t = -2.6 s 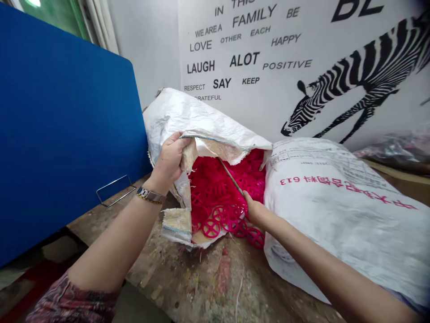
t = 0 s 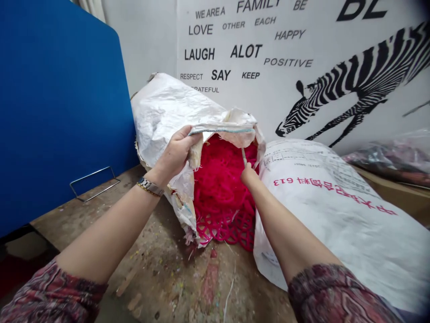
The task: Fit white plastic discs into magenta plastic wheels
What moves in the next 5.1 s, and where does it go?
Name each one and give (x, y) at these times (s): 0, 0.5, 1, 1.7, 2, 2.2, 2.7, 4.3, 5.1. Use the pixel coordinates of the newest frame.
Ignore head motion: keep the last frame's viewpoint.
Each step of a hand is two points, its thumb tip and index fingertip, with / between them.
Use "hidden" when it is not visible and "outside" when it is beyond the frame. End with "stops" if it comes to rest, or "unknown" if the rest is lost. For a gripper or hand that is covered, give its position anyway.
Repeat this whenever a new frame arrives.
bent metal bar: hidden (256, 168) (266, 188) (286, 229) (313, 250) (308, 217) (248, 194) (274, 252) hidden
large frayed white woven sack: (183, 121) (171, 118) (172, 114) (187, 116) (186, 117) (185, 119) (189, 134) (200, 201) (200, 201)
heap of magenta plastic wheels: hidden (218, 193) (219, 194) (219, 196) (222, 203) (225, 214) (224, 222) (230, 240) (230, 240)
left hand: (203, 134)/(204, 129) (196, 134)/(196, 130) (184, 133)/(184, 129) (196, 134)/(193, 134) (195, 141)/(191, 142) (198, 144)/(193, 145) (203, 169)/(197, 159) outside/(233, 305) (216, 301)/(218, 286)

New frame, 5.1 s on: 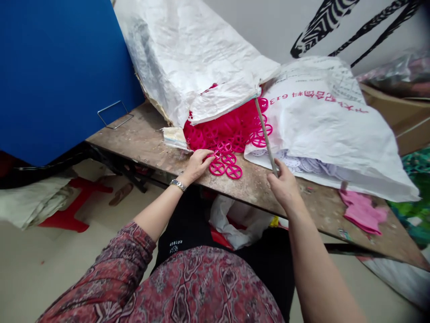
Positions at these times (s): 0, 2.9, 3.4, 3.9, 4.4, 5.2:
bent metal bar: hidden (326, 103) (326, 112) stops
left hand: (215, 158)/(216, 155) (220, 165)/(221, 157) (223, 173)/(225, 162) (227, 173)/(231, 165) (243, 169)/(245, 171) (246, 171)/(245, 171)

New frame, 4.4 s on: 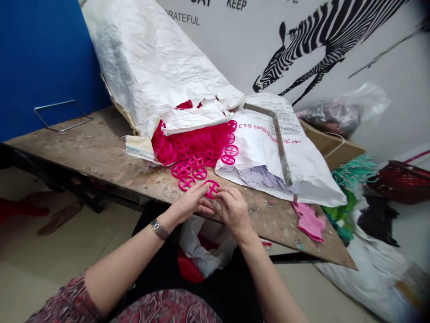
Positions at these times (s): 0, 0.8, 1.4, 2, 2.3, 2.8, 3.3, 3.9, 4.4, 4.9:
magenta plastic wheel: (211, 189) (211, 191) (212, 191) (226, 232) (228, 245) (231, 258) (227, 256) (233, 270) stops
white perforated plastic disc: hidden hidden (246, 191) (238, 230) (235, 247) (237, 256) (249, 263) (254, 278) stops
left hand: (211, 186)/(214, 188) (215, 187)/(214, 187) (216, 192)/(216, 185) (221, 230)/(232, 233) (222, 248)/(235, 244) (233, 268)/(232, 252) (232, 268)/(230, 258) (238, 283)/(235, 274) stops
right hand: (218, 197)/(212, 199) (240, 172)/(248, 166) (253, 186)/(254, 191) (243, 229)/(241, 230) (239, 243)/(239, 244) (242, 255)/(244, 256) (258, 266)/(258, 267) (264, 282)/(263, 280) (262, 280)/(260, 279) (261, 281)/(259, 279)

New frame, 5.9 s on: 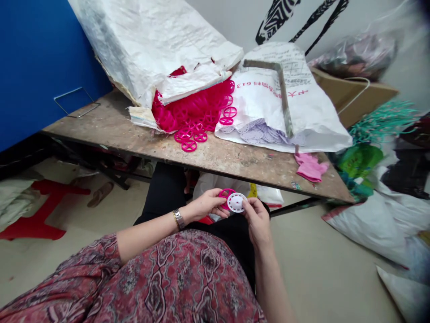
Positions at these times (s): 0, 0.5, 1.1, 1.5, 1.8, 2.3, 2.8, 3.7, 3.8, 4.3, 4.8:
magenta plastic wheel: (227, 199) (225, 195) (230, 194) (229, 193) (230, 195) (230, 196) (228, 198) (230, 207) stops
white perforated plastic disc: (236, 203) (240, 195) (231, 196) (229, 196) (229, 198) (229, 199) (228, 200) (230, 210) stops
left hand: (229, 200)/(231, 197) (227, 195)/(226, 192) (231, 196)/(231, 194) (230, 194)/(230, 195) (231, 197)/(231, 199) (232, 201)/(232, 196) (229, 201)/(229, 199) (233, 213)/(232, 207) stops
right hand: (243, 201)/(244, 204) (247, 194)/(248, 198) (235, 195)/(240, 191) (233, 195)/(234, 191) (233, 197)/(232, 195) (234, 194)/(234, 195) (230, 201)/(232, 197) (233, 210)/(234, 204) stops

